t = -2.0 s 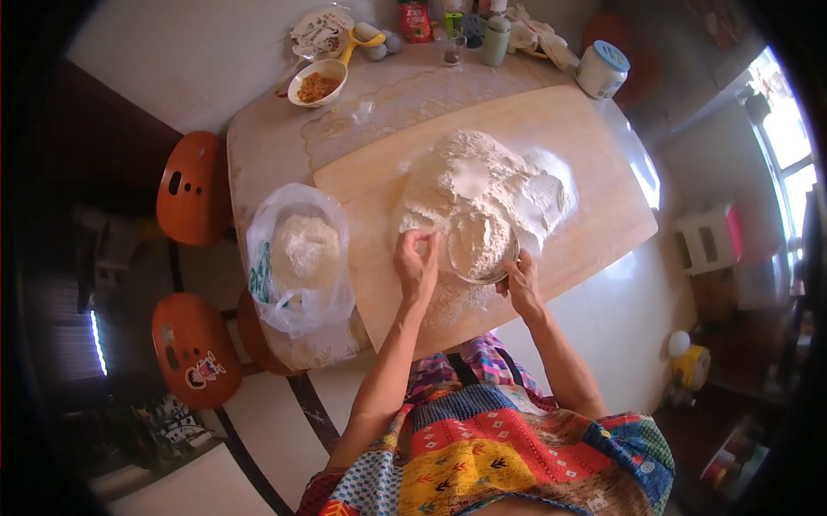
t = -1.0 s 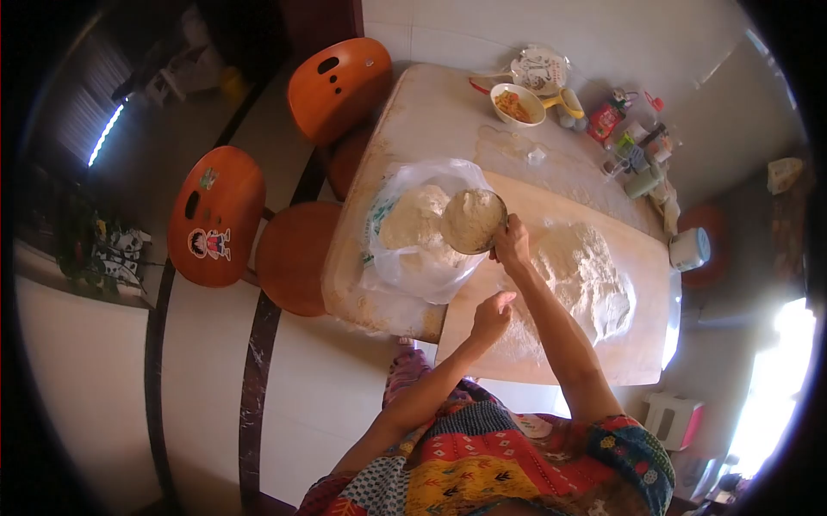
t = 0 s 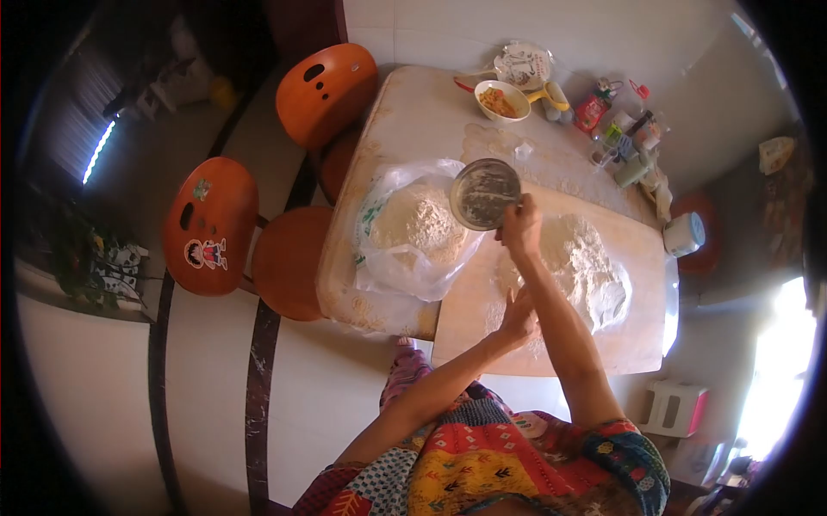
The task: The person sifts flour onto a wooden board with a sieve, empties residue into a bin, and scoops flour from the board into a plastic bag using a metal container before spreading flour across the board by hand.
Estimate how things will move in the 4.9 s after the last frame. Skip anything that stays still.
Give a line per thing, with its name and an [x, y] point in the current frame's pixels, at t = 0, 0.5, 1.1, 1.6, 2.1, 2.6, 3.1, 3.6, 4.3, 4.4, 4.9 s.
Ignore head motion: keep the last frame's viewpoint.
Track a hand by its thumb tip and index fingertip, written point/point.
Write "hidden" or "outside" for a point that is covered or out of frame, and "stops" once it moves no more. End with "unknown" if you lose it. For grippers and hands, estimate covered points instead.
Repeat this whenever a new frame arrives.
round metal dish: [486, 195] [583, 261] [616, 304] [623, 327] [592, 293] [581, 298] [591, 290] [486, 225] [448, 217] [445, 217] [418, 207]
left hand: [548, 309]/[544, 294] [449, 241]/[439, 228] [472, 282]/[450, 281] [584, 270]/[582, 248] [580, 265]/[580, 249] [596, 290]/[589, 276] [535, 287]/[540, 268] [516, 296]/[516, 285] [381, 210]/[370, 197] stops
right hand: [509, 206]/[510, 205] [598, 279]/[595, 278] [625, 323]/[622, 323] [632, 340]/[628, 343] [603, 306]/[599, 311] [588, 313]/[585, 316] [605, 307]/[601, 309] [514, 233]/[511, 235] [471, 211]/[476, 214] [466, 212]/[470, 214] [437, 221]/[437, 213]

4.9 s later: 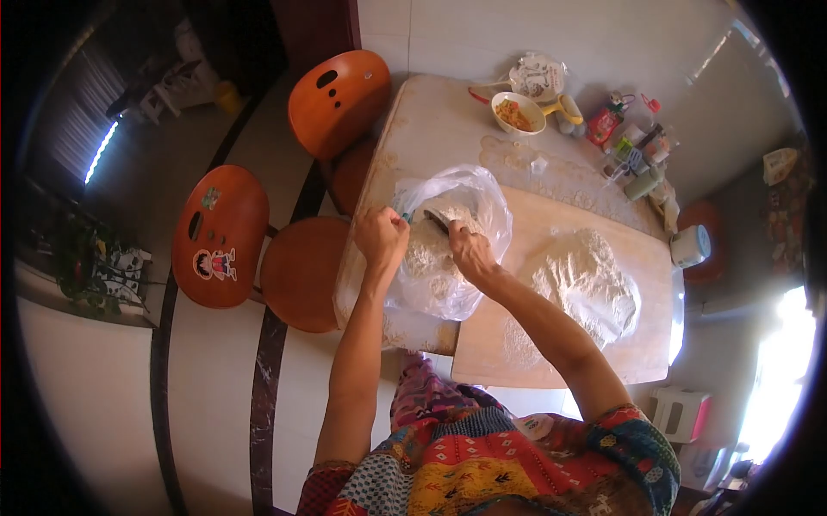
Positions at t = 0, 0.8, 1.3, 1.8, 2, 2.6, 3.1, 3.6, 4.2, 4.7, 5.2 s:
round metal dish: [441, 224] [576, 269] [654, 327] [639, 303] [631, 298] [608, 309] [613, 300] [507, 238] [465, 215] [588, 262] [606, 347]
left hand: [401, 222]/[396, 220] [475, 224]/[470, 219] [618, 291]/[618, 283] [623, 268]/[623, 262] [617, 273]/[617, 268] [620, 293]/[612, 282] [568, 293]/[572, 281] [534, 307]/[538, 302] [534, 307]/[531, 310] [536, 311]/[540, 306] [554, 278]/[549, 258]
right hand: [460, 239]/[460, 230] [594, 288]/[590, 286] [661, 341]/[659, 341] [652, 313]/[649, 314] [644, 305]/[641, 307] [616, 321]/[613, 323] [626, 314]/[623, 316] [532, 245]/[530, 245] [487, 242]/[488, 228] [605, 283]/[602, 280] [618, 358]/[615, 362]

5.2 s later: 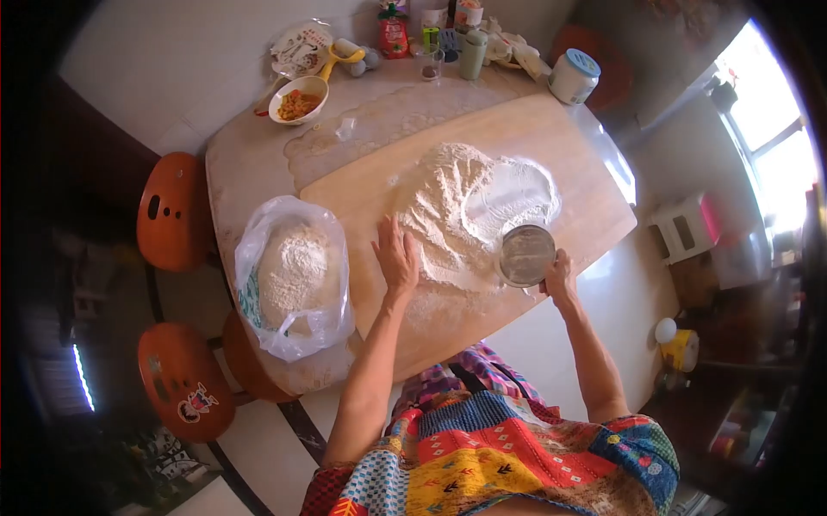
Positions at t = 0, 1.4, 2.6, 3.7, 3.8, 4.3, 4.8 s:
round metal dish: [526, 255] [488, 237] [285, 279] [374, 199] [415, 196] [541, 217] [533, 165]
left hand: [408, 234]/[393, 217] [425, 236]/[420, 227] [377, 293]/[378, 286] [327, 297]/[319, 295] [321, 300]/[313, 298] [337, 326]/[329, 327] [416, 179]/[413, 174]
right hand: [548, 258]/[547, 263] [511, 243]/[510, 245] [298, 260]/[297, 255] [405, 205]/[406, 205] [445, 203]/[446, 205] [563, 226]/[561, 228] [559, 166]/[558, 167]

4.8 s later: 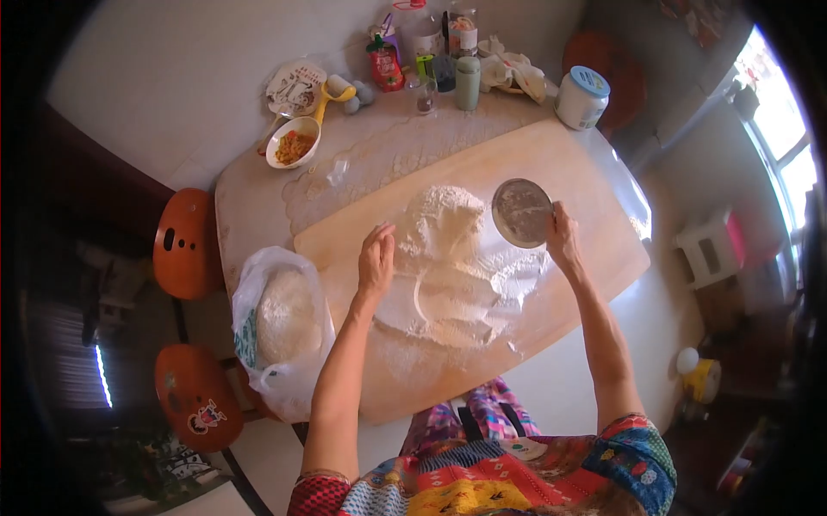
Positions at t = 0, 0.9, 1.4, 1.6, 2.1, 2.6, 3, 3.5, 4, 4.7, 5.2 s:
round metal dish: [523, 213] [461, 241] [481, 263] [477, 266] [320, 295] [281, 309] [250, 315] [261, 303] [446, 264] [510, 271] [475, 279]
left hand: [390, 237]/[391, 228] [426, 235]/[431, 226] [429, 256]/[425, 256] [415, 280]/[412, 264] [264, 337]/[253, 329] [234, 338]/[229, 337] [225, 337]/[223, 341] [225, 335]/[222, 337] [353, 335]/[344, 323] [430, 296]/[396, 286] [460, 272]/[450, 258]
right hand: [552, 212]/[552, 214] [485, 237]/[485, 245] [506, 268]/[505, 270] [504, 271]/[503, 272] [345, 291]/[347, 294] [286, 297]/[293, 293] [269, 325]/[263, 317] [281, 305]/[279, 297] [479, 275]/[476, 274] [538, 270]/[538, 273] [496, 279]/[496, 285]

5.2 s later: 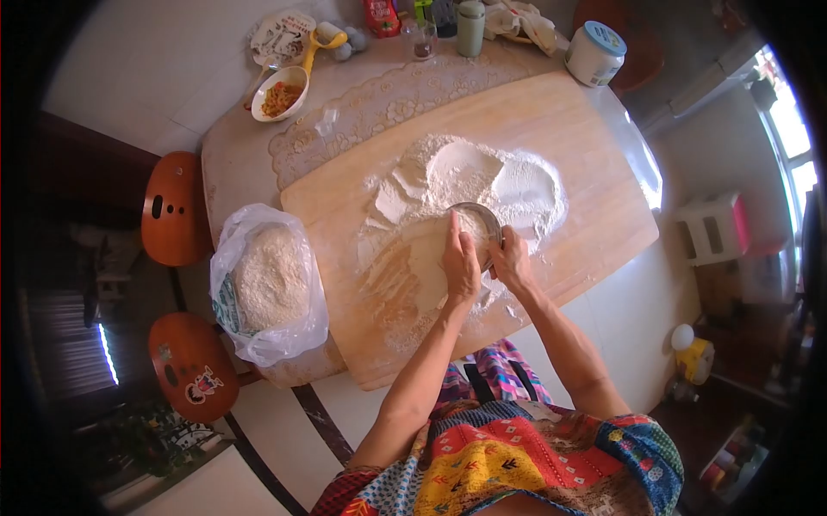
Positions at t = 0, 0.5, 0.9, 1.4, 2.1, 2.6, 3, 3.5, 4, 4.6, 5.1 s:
round metal dish: [474, 237] [521, 235] [477, 235] [483, 240] [277, 265] [234, 284] [242, 269] [484, 213] [584, 172] [506, 177] [481, 221]
left hand: [457, 231]/[447, 213] [383, 201]/[380, 187] [425, 205]/[435, 194] [434, 229]/[423, 225] [383, 292]/[382, 279] [378, 296]/[378, 292] [380, 296]/[380, 289] [379, 261]/[384, 253] [416, 131]/[422, 129] [454, 152]/[468, 160] [468, 193]/[469, 183]
right hand: [497, 239]/[497, 246] [547, 237]/[545, 242] [508, 238]/[508, 244] [508, 247]/[506, 247] [297, 254]/[302, 255] [264, 294]/[249, 285] [260, 269]/[262, 265] [512, 222]/[511, 221] [608, 177]/[607, 180] [533, 168]/[534, 173] [506, 220]/[503, 225]

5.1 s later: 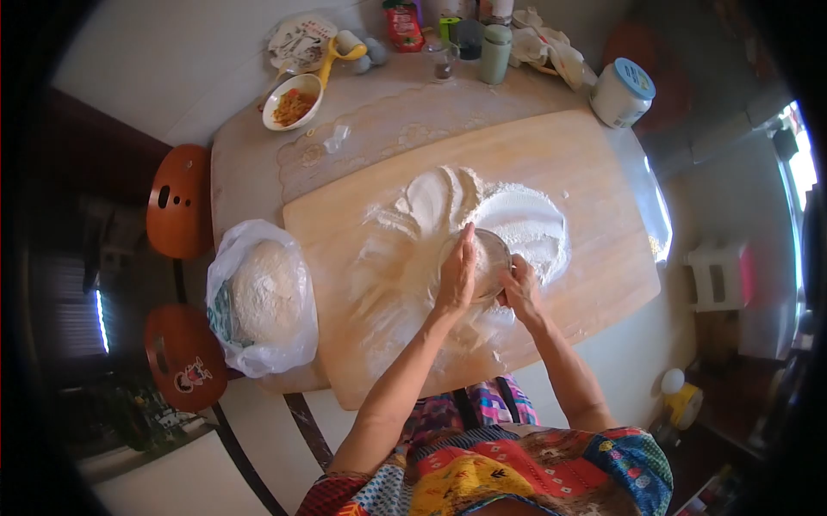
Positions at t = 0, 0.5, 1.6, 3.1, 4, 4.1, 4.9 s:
round metal dish: [479, 266] [394, 277] [238, 284] [488, 278] [522, 263] [503, 265] [463, 284]
left hand: [467, 243]/[471, 228] [387, 281]/[382, 263] [367, 312]/[369, 303] [476, 268]/[474, 242] [463, 230]/[463, 208] [465, 237]/[472, 219] [402, 287]/[399, 264]
right hand: [504, 268]/[501, 272] [426, 282]/[427, 283] [257, 286]/[263, 282] [516, 287]/[515, 293] [554, 270]/[551, 275] [536, 271]/[534, 277] [489, 296]/[487, 295]

